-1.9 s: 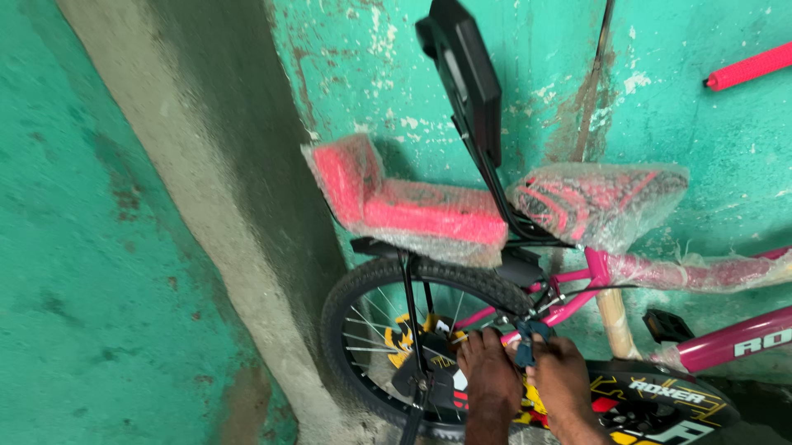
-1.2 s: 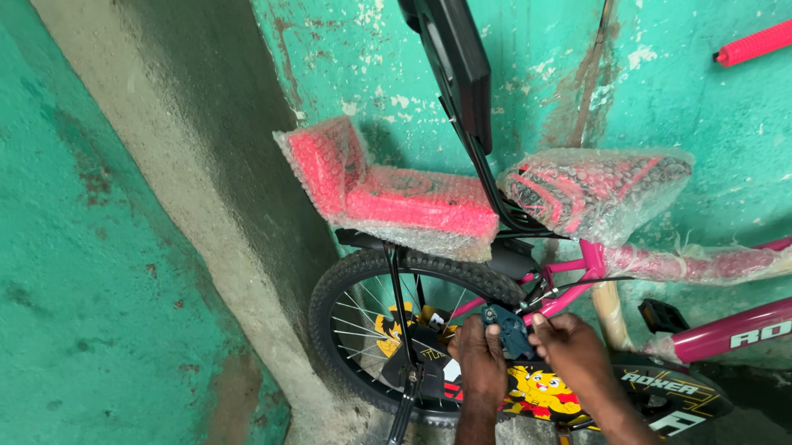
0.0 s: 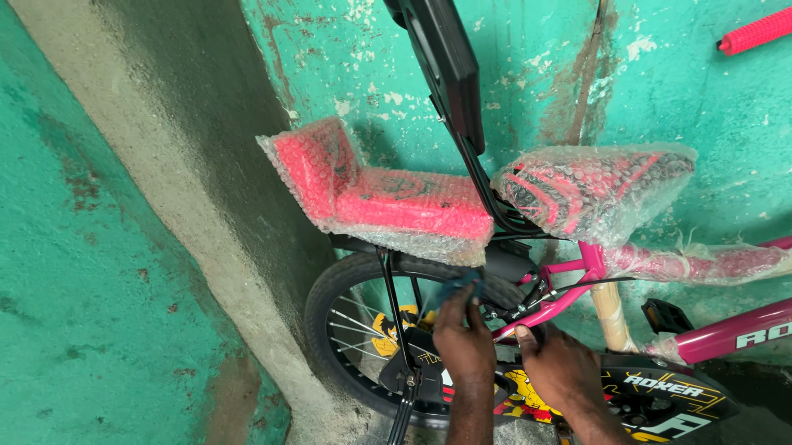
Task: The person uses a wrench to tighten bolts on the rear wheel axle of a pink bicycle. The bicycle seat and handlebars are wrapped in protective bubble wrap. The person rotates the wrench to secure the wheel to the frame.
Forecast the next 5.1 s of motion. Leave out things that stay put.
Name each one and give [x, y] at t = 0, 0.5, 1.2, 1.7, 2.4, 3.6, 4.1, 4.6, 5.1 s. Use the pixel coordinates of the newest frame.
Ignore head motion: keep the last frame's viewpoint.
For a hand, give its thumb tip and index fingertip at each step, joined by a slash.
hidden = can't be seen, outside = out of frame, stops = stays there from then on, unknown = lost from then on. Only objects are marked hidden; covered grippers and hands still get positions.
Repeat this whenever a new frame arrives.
small dark blue wrench: [458, 288] [438, 298] [438, 304] [436, 303] [438, 301] [488, 317] [479, 307] stops
left hand: [471, 302]/[470, 285] [442, 301]/[432, 291] [433, 302]/[428, 293] [432, 302]/[418, 302] [461, 291]/[456, 284] [486, 299]/[483, 299] [467, 298]/[462, 295] stops
right hand: [524, 332]/[545, 334] [530, 343]/[537, 328] [532, 338]/[538, 322] [534, 336]/[537, 314] [534, 352]/[543, 328] [534, 342]/[540, 323] [534, 341]/[538, 319] [528, 342]/[538, 320] [531, 346]/[539, 325]

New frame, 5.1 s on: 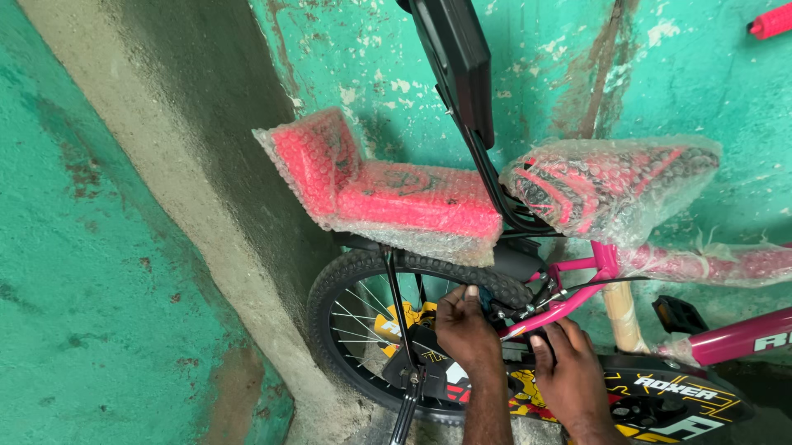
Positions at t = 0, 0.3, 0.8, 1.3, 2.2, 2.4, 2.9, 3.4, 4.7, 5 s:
small dark blue wrench: [484, 299] [483, 300] [474, 300] [467, 299] [454, 298] [456, 295] [423, 291] [432, 300] [435, 290] [445, 292]
left hand: [471, 290]/[468, 290] [472, 290]/[468, 294] [478, 294]/[469, 290] [485, 292]/[483, 295] [443, 291]/[437, 290] [454, 290]/[446, 283] [428, 286]/[428, 277] [461, 301]/[462, 290] [452, 308]/[429, 285] [463, 306]/[452, 291]
right hand: [536, 341]/[545, 319] [543, 333]/[546, 315] [546, 333]/[549, 317] [469, 307]/[453, 266] [452, 277]/[437, 266] [453, 284]/[426, 264] [449, 272]/[415, 254] [447, 267]/[407, 251] [433, 274]/[396, 253] [451, 293]/[412, 270]

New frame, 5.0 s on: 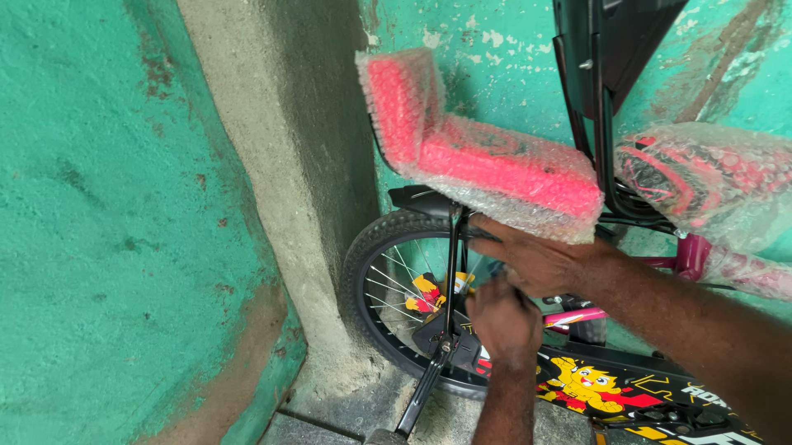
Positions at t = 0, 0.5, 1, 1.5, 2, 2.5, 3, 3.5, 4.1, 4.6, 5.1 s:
small dark blue wrench: [497, 271] [474, 280] [497, 268] [489, 269] [488, 275] [484, 265] [475, 258] [488, 256] [487, 261] [477, 255] [482, 253]
left hand: [515, 288]/[506, 271] [520, 277]/[502, 264] [516, 289]/[515, 273] [491, 290]/[482, 279] [492, 288]/[481, 283] [516, 281]/[500, 264] [521, 254]/[485, 243] [484, 250]/[475, 243] [501, 257]/[491, 255] [500, 254]/[474, 239] [491, 257]/[478, 244]
right hand: [515, 273]/[475, 241] [503, 257]/[475, 232] [511, 248]/[464, 223] [505, 246]/[486, 225] [505, 247]/[478, 230] [509, 266]/[479, 229] [496, 243]/[476, 217] [485, 244]/[466, 225] [475, 232]/[477, 220] [486, 239]/[480, 223] [475, 232]/[477, 227]

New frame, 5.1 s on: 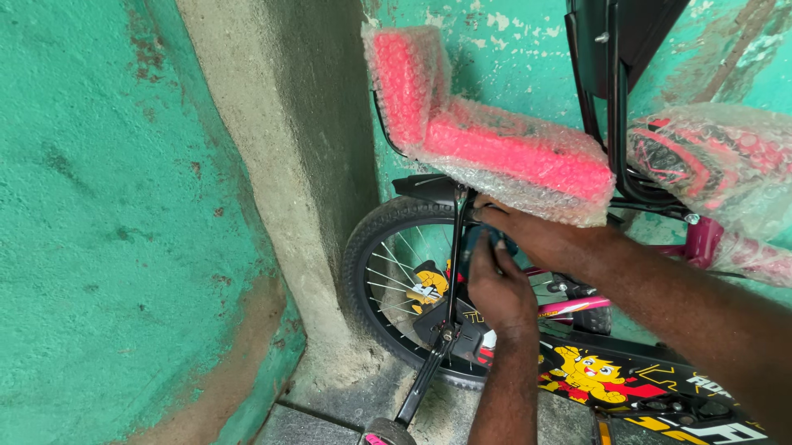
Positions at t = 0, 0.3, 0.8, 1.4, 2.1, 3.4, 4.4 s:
left hand: [499, 245]/[485, 231] [514, 254]/[512, 243] [515, 256]/[505, 248] [497, 244]/[487, 236] [513, 233]/[502, 225] [490, 241]/[477, 239] [500, 243]/[487, 238]
right hand: [483, 218]/[485, 213] [482, 222]/[486, 213] [481, 219]/[482, 208] [475, 215]/[479, 207] [479, 210]/[482, 206] [495, 227]/[490, 203] [512, 246]/[506, 224]

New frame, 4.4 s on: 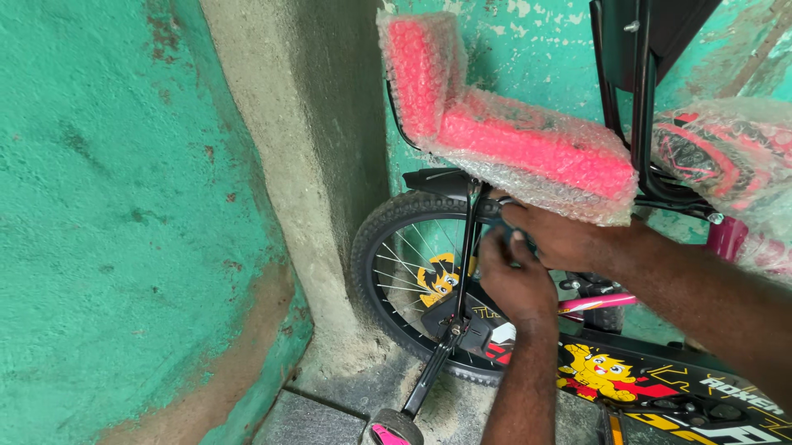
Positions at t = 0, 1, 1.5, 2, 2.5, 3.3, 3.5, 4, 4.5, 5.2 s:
small dark blue wrench: [507, 232] [529, 243] [527, 242] [558, 254] [559, 248] [541, 233] [543, 242] [506, 225] [518, 232] [559, 254]
left hand: [517, 237]/[503, 231] [538, 247]/[529, 242] [530, 242]/[519, 237] [555, 254]/[553, 252] [544, 250]/[545, 238] [532, 236]/[535, 230] [532, 241]/[536, 236] [505, 231]/[499, 225] [526, 237]/[521, 235] [534, 237]/[526, 232]
right hand: [529, 240]/[524, 218] [580, 236]/[536, 217] [566, 263]/[533, 245] [581, 251]/[541, 242] [587, 251]/[557, 235] [558, 220]/[543, 215] [567, 215]/[524, 212] [583, 218]/[543, 209] [560, 226]/[527, 210] [581, 233]/[525, 213]

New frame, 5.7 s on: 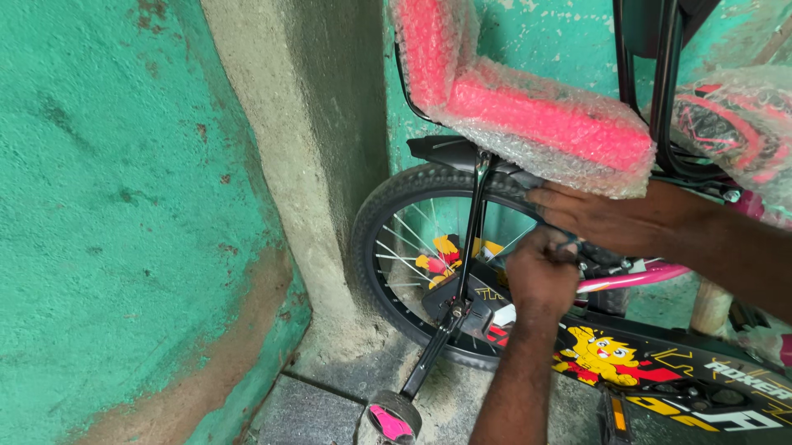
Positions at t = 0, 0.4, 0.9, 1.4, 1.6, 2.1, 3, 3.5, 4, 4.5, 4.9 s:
small dark blue wrench: [563, 241] [551, 237] [530, 223] [559, 245] [516, 213] [548, 239] [549, 230] [555, 241] [533, 224] [518, 213] [510, 203]
left hand: [565, 249]/[563, 244] [535, 228]/[539, 229] [538, 217]/[539, 202] [562, 239]/[555, 232] [517, 215]/[500, 211] [536, 238]/[533, 219] [539, 242]/[537, 226] [546, 246]/[544, 232] [530, 228]/[519, 216] [517, 212]/[509, 209] [507, 212]/[496, 206]
right hand: [591, 222]/[554, 202] [570, 217]/[516, 203] [572, 196]/[515, 188] [582, 213]/[525, 202] [583, 212]/[519, 198] [566, 233]/[512, 197] [568, 259]/[534, 199] [605, 226]/[585, 203] [577, 215]/[525, 191] [581, 205]/[540, 184] [576, 227]/[533, 192]

